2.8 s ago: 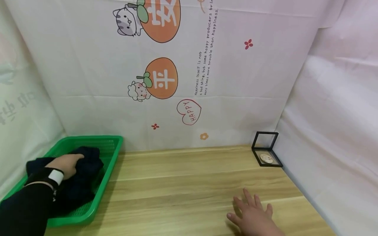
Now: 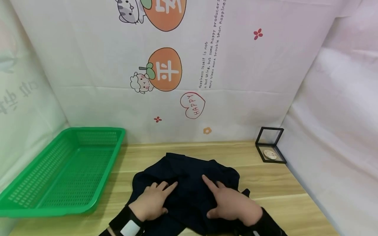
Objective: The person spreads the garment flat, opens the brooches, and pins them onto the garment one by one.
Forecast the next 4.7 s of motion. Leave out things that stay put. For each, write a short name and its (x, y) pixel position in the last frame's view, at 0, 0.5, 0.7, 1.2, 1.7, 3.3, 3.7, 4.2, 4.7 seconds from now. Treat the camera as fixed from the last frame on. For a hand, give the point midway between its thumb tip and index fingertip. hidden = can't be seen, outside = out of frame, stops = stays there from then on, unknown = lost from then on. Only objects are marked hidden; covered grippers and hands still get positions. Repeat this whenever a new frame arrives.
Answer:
left hand: (176, 197) (156, 194) (167, 185) (163, 165) (171, 174) (170, 184) (152, 162) unknown

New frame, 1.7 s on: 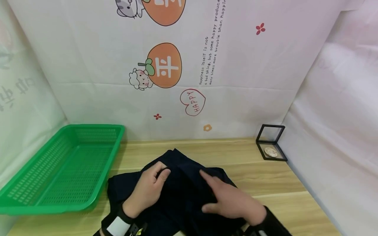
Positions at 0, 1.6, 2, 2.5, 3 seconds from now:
navy button-up shirt: (182, 193) (184, 196) (186, 184) (185, 191) (184, 196)
left hand: (170, 172) (169, 183) (151, 161) unknown

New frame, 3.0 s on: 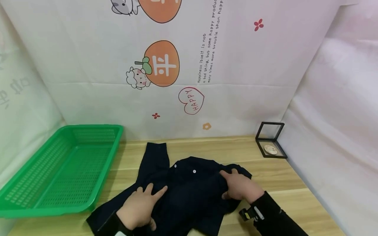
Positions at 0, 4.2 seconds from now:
navy button-up shirt: (183, 195) (194, 187)
left hand: (167, 206) (160, 216)
right hand: (224, 182) (262, 178)

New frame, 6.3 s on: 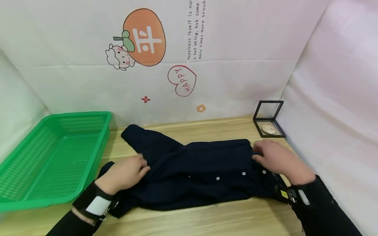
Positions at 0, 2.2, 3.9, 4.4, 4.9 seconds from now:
navy button-up shirt: (192, 173) (194, 179) (204, 181) (196, 181) (196, 178)
left hand: (152, 174) (157, 159) (181, 176) (162, 144) (159, 139)

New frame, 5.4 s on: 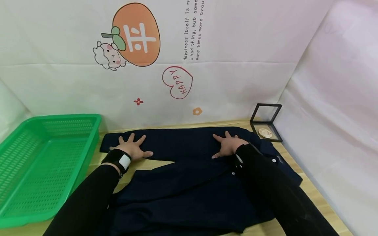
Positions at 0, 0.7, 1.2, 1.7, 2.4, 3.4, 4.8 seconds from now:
navy button-up shirt: (192, 184) (194, 181) (192, 180) (196, 180) (194, 180) (191, 177) (199, 163)
left hand: (152, 144) (152, 142) (153, 144) (149, 184) (127, 157) (132, 203) (159, 204)
right hand: (217, 145) (215, 142) (220, 137) (253, 194) (254, 190) (255, 188) (240, 171)

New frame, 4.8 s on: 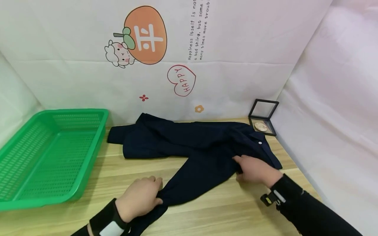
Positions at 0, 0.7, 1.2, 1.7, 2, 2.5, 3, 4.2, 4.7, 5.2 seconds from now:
navy button-up shirt: (201, 156) (212, 166) (209, 169) (209, 171) stops
left hand: (164, 192) (148, 206) (135, 201) (145, 186) (138, 208) (111, 232) unknown
right hand: (239, 164) (257, 189) (259, 196) (229, 209) (236, 200) (247, 186) (252, 193) (212, 144) (215, 145) (219, 151)

